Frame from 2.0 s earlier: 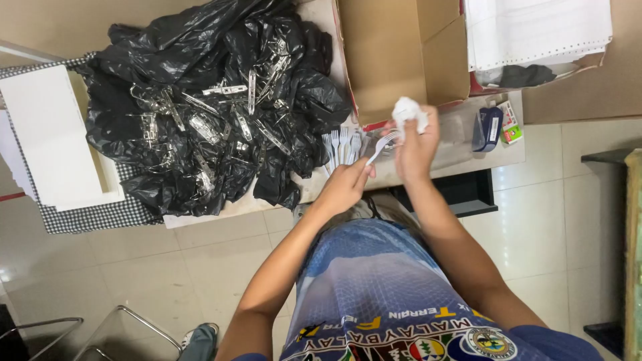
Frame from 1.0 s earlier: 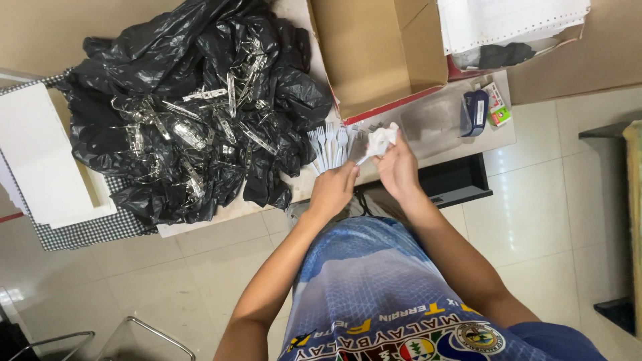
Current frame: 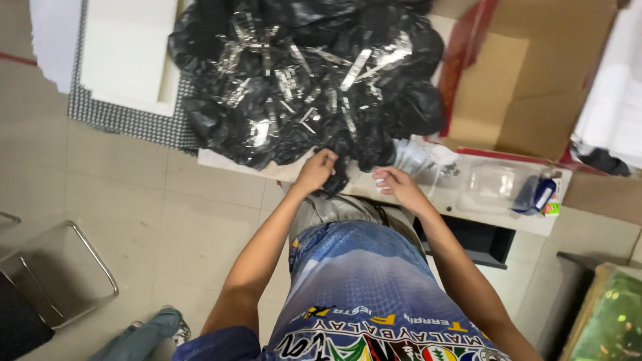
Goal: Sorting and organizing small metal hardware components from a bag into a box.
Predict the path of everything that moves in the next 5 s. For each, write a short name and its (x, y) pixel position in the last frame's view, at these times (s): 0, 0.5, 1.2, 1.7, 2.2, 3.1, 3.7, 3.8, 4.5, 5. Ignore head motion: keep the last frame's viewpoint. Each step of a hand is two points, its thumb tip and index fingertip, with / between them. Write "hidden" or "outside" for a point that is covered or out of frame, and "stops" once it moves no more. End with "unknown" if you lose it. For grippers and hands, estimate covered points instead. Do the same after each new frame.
metal lever arch mechanism: (289, 86) (289, 86) (289, 130) (295, 138) (286, 132) (298, 118) (297, 128) (299, 128) (290, 127) (292, 136)
left hand: (332, 156)/(336, 159) (289, 173)/(291, 174) (270, 108)/(300, 115) (289, 114)/(316, 130) (275, 109)/(300, 136) (296, 121)/(286, 89) (299, 141)/(295, 104) (303, 146)/(299, 106) (269, 104)/(295, 98) (290, 116)/(316, 117)
right hand: (384, 173)/(376, 171) (299, 93)/(286, 72) (295, 107)/(295, 105) (313, 104)/(311, 103) (312, 103)/(310, 104) (323, 123)/(326, 108) (326, 117)/(324, 110) (325, 115)/(322, 115) (326, 121)/(330, 105) (318, 110)/(315, 105)

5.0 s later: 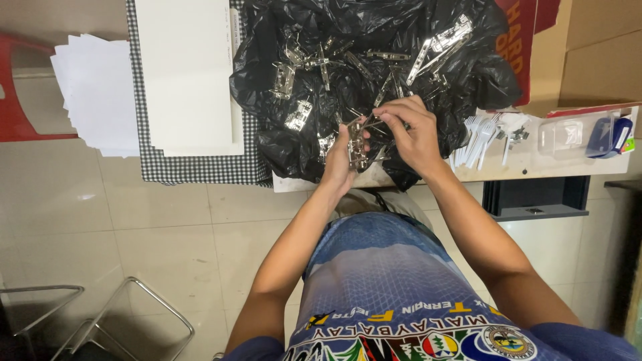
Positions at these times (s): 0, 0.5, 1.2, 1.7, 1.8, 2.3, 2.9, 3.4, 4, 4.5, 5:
metal lever arch mechanism: (356, 144) (351, 139) (621, 47) (524, 38) (527, 32) outside stops
metal lever arch mechanism: (298, 115) (298, 115) (298, 115) (298, 115) (298, 115) (298, 115) (298, 115) (298, 115) (302, 105) (318, 144) (331, 143)
left hand: (341, 124)/(366, 119) (332, 124)/(348, 109) (557, 105)/(569, 78) (547, 19)/outside (546, 23)/outside (553, 25)/outside (581, 88)/(588, 71) (411, 165)/(406, 164) (310, 175)/(314, 166) (290, 127)/(318, 132) (306, 124)/(342, 133)
right hand: (385, 113)/(379, 108) (386, 146)/(382, 126) (618, 67)/(624, 60) (525, 57)/(522, 55) (527, 52)/(524, 52) (551, 2)/(540, 7) outside/(637, 52) (412, 154)/(403, 150) (306, 99)/(314, 96) (316, 134)/(323, 136) (327, 103)/(325, 106)

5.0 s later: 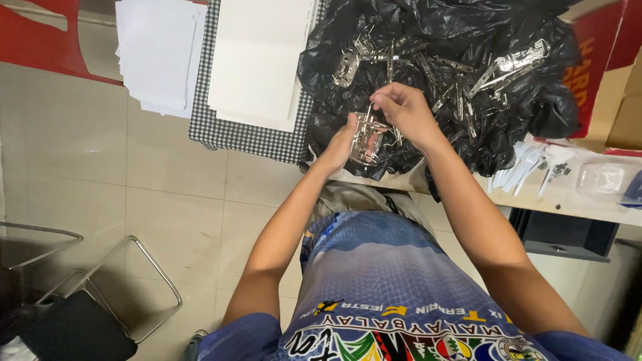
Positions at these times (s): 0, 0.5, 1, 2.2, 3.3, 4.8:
metal lever arch mechanism: (367, 138) (366, 133) (353, 123) (434, 157) (621, 89) (590, 54)
left hand: (351, 113)/(381, 131) (345, 111)/(381, 124) (333, 109)/(361, 104) (420, 136)/(440, 135) (610, 51)/(601, 39) (629, 62)/(623, 56)
right hand: (377, 98)/(373, 100) (383, 98)/(381, 98) (392, 108)/(390, 103) (476, 176)/(463, 178) (624, 94)/(618, 106) (598, 67)/(593, 78)

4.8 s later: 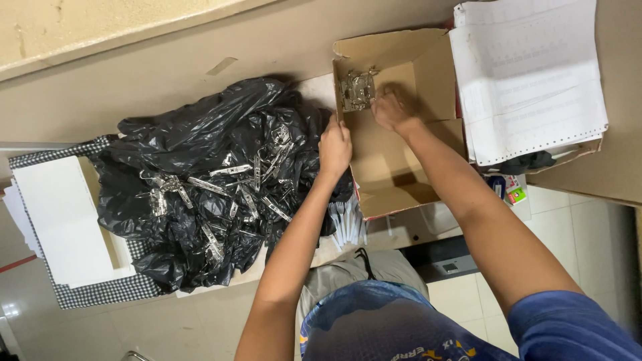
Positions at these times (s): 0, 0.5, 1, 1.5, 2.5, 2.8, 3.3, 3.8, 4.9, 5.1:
metal lever arch mechanism: (159, 201) (159, 201) (159, 201) (159, 201) (159, 201) (141, 207) (152, 227) (138, 269) (118, 276) (123, 275)
left hand: (342, 123)/(341, 116) (342, 123)/(340, 111) (342, 123)/(339, 110) (335, 167)/(331, 148) (195, 288)/(198, 280) (163, 289)/(169, 284) (153, 280)/(160, 273) (132, 264)/(159, 250) (119, 264)/(153, 250) (124, 264)/(159, 250)
right hand: (372, 100)/(382, 104) (371, 98)/(378, 107) (368, 98)/(378, 106) (375, 122)/(377, 107) (163, 280)/(164, 273) (147, 221)/(151, 207) (156, 221)/(161, 223) (142, 270)/(139, 282) (102, 273)/(103, 273) (116, 278)/(109, 271)

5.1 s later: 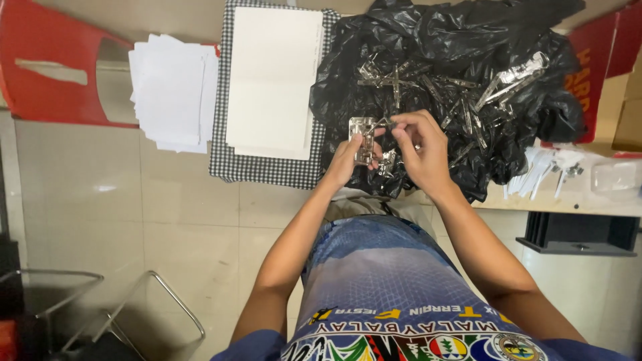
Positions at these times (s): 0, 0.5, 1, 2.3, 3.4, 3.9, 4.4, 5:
metal lever arch mechanism: (363, 139) (408, 169) (522, 158) (576, 85) (575, 62) (588, 61) (591, 38) (591, 38)
left hand: (357, 131)/(382, 131) (414, 156)/(431, 164) (552, 150)/(553, 162) (615, 55)/(609, 47) (629, 53)/(623, 42) (612, 57)/(606, 48) (613, 102)/(614, 80) (436, 185)/(437, 177)
right hand: (396, 131)/(395, 119) (432, 192)/(460, 146) (577, 188)/(608, 150) (625, 94)/(613, 89) (618, 62)/(616, 68) (640, 61)/outside outside (457, 212)/(447, 195)

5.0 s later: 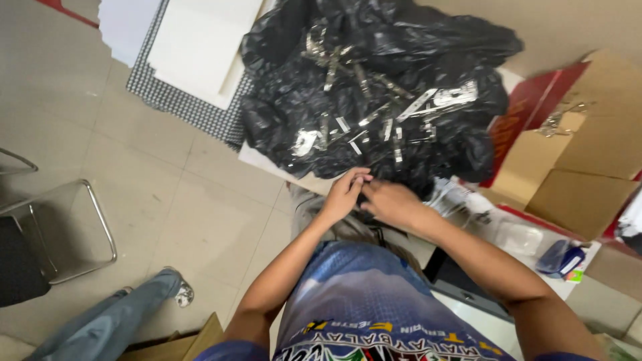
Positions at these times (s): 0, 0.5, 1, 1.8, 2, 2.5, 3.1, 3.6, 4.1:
metal lever arch mechanism: (305, 142) (333, 141) (341, 116) (334, 128) (333, 123) (337, 127) (342, 129) (341, 132) (360, 191)
left hand: (361, 179)/(367, 172) (317, 137)/(322, 128) (327, 123)/(326, 123) (295, 95)/(332, 100) (318, 93)/(349, 102) (318, 94)/(346, 106) (321, 101)/(347, 109) (316, 102)/(348, 103) (365, 163)/(380, 172)
right hand: (364, 207)/(364, 189) (334, 191)/(340, 181) (375, 162)/(379, 152) (345, 93)/(340, 96) (347, 73)/(344, 78) (343, 72)/(335, 80) (358, 70)/(355, 66) (378, 105)/(364, 104) (390, 213)/(387, 203)

